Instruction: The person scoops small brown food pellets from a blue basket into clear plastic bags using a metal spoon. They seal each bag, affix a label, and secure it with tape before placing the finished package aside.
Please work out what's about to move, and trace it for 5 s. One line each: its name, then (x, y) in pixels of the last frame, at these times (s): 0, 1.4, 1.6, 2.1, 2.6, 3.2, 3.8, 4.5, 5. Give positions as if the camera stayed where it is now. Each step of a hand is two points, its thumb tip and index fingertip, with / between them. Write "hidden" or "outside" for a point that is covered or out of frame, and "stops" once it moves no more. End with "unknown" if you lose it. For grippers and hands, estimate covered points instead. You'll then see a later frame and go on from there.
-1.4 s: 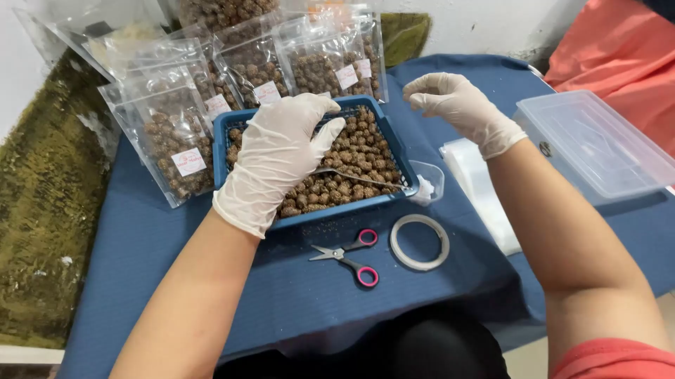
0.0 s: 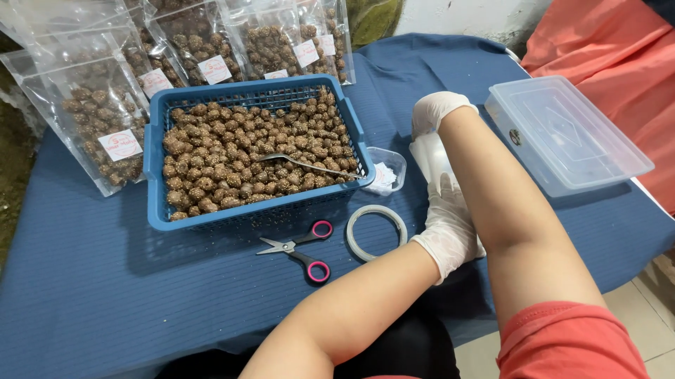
clear plastic zip bag: hidden hidden (441, 168) (436, 157) (422, 89) (196, 130) (106, 215) (127, 226) (137, 223)
left hand: (482, 252)/(471, 198) (486, 254)/(469, 193) (483, 248)/(469, 190) (481, 244)/(469, 187) (489, 244)/(474, 181) (303, 223)/(148, 79) (222, 241)/(80, 138) (230, 256)/(114, 153) (237, 251)/(124, 154)
right hand: (422, 139)/(424, 128) (418, 126)/(411, 125) (426, 130)/(413, 124) (424, 112)/(412, 106) (442, 42)/(422, 36) (188, 59)/(162, 50) (196, 172)/(190, 160) (198, 203)/(193, 191) (206, 195)/(204, 192)

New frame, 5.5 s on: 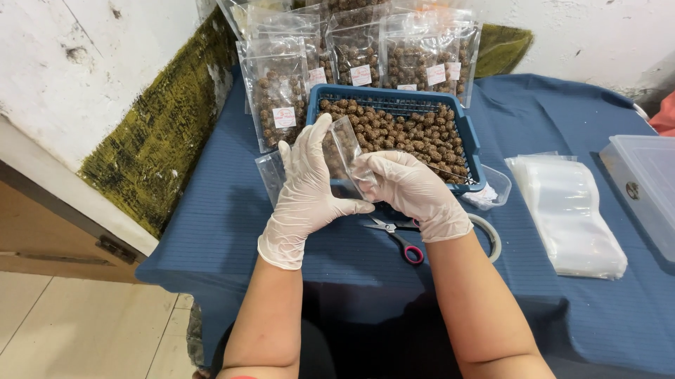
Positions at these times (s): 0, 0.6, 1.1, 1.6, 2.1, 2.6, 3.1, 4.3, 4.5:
clear plastic zip bag: (319, 164) (309, 162) (293, 175) (296, 184) (311, 172) (319, 175) (321, 181) (294, 140) (296, 141)
metal spoon: (439, 165) (439, 165) (439, 165) (439, 165) (439, 165) (439, 165) (439, 165) (409, 139) (401, 143)
left hand: (376, 213)/(326, 114) (374, 198)/(325, 107) (346, 154)/(333, 149) (343, 160)/(338, 166) (365, 210)/(340, 114) (378, 214)/(359, 124) (370, 204)/(358, 133) (339, 150)/(327, 90) (341, 155)/(333, 98)
right hand: (370, 160)/(356, 161) (370, 151)/(365, 149) (340, 166)/(340, 157) (352, 169)/(356, 153) (368, 155)/(360, 149) (368, 180)/(352, 172) (365, 172)/(343, 157) (426, 137)/(431, 129) (420, 139)/(422, 135)

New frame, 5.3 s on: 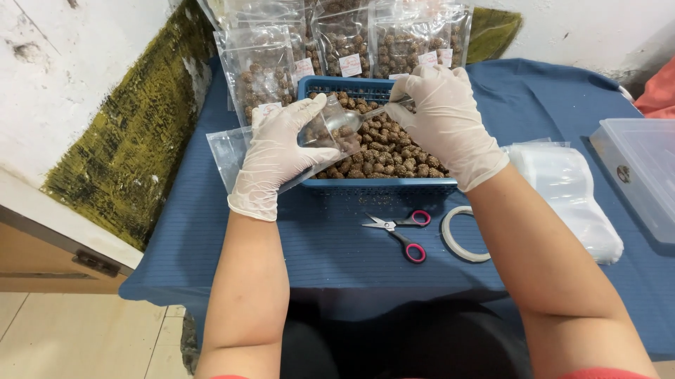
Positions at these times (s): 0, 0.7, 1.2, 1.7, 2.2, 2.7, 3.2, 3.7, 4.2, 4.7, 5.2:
metal spoon: (369, 114) (421, 120) (420, 126) (381, 113) (405, 98) (401, 126) (399, 110) (370, 104) (421, 101) (401, 125) (404, 107)
right hand: (388, 106)/(397, 101) (439, 119)/(445, 114) (436, 118)/(441, 117) (400, 104)/(403, 102) (426, 92)/(433, 93) (417, 125)/(422, 121) (429, 105)/(431, 103) (392, 95)/(400, 93) (442, 101)/(448, 96) (414, 121)/(418, 121) (426, 102)/(428, 101)

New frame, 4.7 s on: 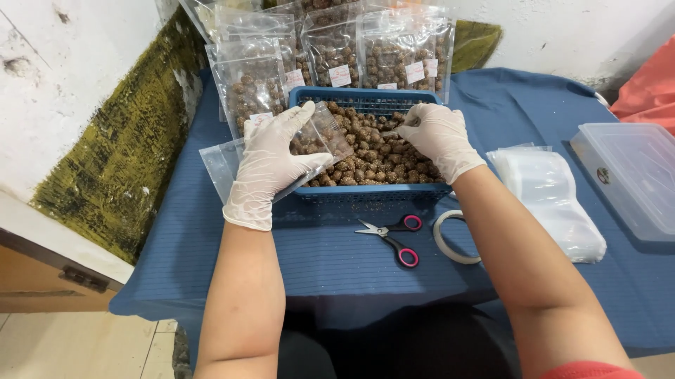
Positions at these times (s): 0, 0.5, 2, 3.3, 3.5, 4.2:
clear plastic zip bag: (278, 154) (279, 153) (342, 179) (392, 159) (407, 152) (399, 153)
metal spoon: (390, 133) (392, 115) (403, 157) hidden hidden hidden
left hand: (329, 158)/(312, 101) (329, 157)/(311, 101) (367, 163)/(297, 113) (375, 170)/(368, 130) (375, 177)/(349, 129) (393, 192)/(388, 169)
right hand: (403, 128)/(407, 129) (413, 110)/(416, 109) (433, 163)/(424, 160) (428, 161)/(414, 162) (450, 152)/(437, 149) (429, 158)/(422, 153)

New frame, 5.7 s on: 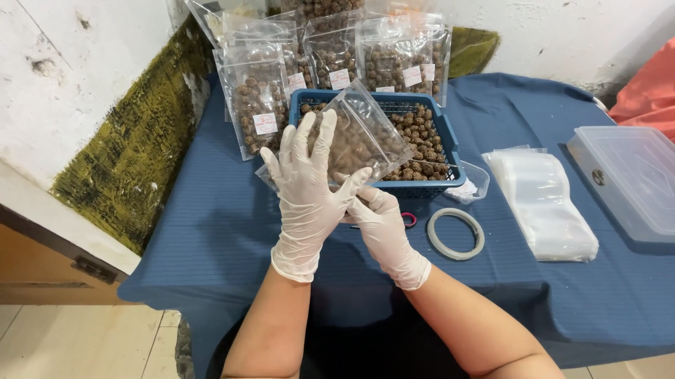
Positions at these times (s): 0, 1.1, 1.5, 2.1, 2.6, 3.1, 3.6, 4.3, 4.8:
clear plastic zip bag: (343, 147) (320, 160) (305, 151) (302, 150) (301, 148) (299, 156) stops
metal spoon: (424, 162) (414, 158) (411, 157) (409, 127) (393, 111) (400, 128) (379, 128) (376, 124) (405, 129)
left hand: (369, 168)/(330, 115) (342, 175)/(336, 144) (320, 165)/(312, 137) (316, 162)/(307, 136) (313, 157)/(304, 134) (319, 161)/(312, 139) (321, 161)/(315, 141) stops
right hand: (345, 197)/(337, 194) (378, 159)/(379, 146) (433, 159)/(430, 153) (441, 124)/(438, 123) (416, 105)/(414, 106) (417, 123)/(416, 121) (408, 121)/(404, 116) (397, 119)/(405, 117) (426, 128)/(429, 124)

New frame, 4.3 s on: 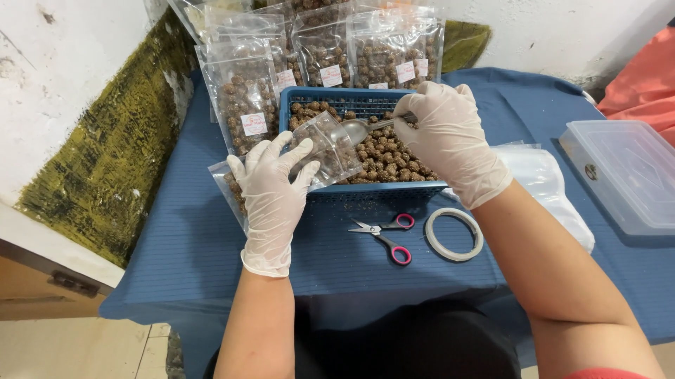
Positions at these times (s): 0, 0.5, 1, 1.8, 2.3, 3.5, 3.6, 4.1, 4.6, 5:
clear plastic zip bag: (292, 166) (295, 163) (296, 166) (294, 165) (300, 152) (357, 184) (378, 168) (400, 162) (399, 148) (388, 131)
metal spoon: (373, 126) (401, 129) (400, 141) (370, 125) (412, 145) hidden hidden hidden hidden hidden
left hand: (317, 165)/(310, 145) (316, 165)/(310, 146) (317, 167)/(311, 147) (317, 165)/(310, 146) (315, 156)/(299, 131) (314, 155)/(291, 121) (355, 186)/(325, 134) (397, 215)/(388, 180) (391, 218)/(384, 183) (377, 208)/(360, 172)
right hand: (394, 120)/(402, 118) (422, 127)/(425, 123) (421, 136)/(420, 131) (393, 120)/(398, 115) (435, 143)/(433, 143) (392, 168)/(388, 166) (419, 156)/(415, 156) (409, 172)/(420, 143) (403, 172)/(410, 142) (374, 198)/(377, 173)

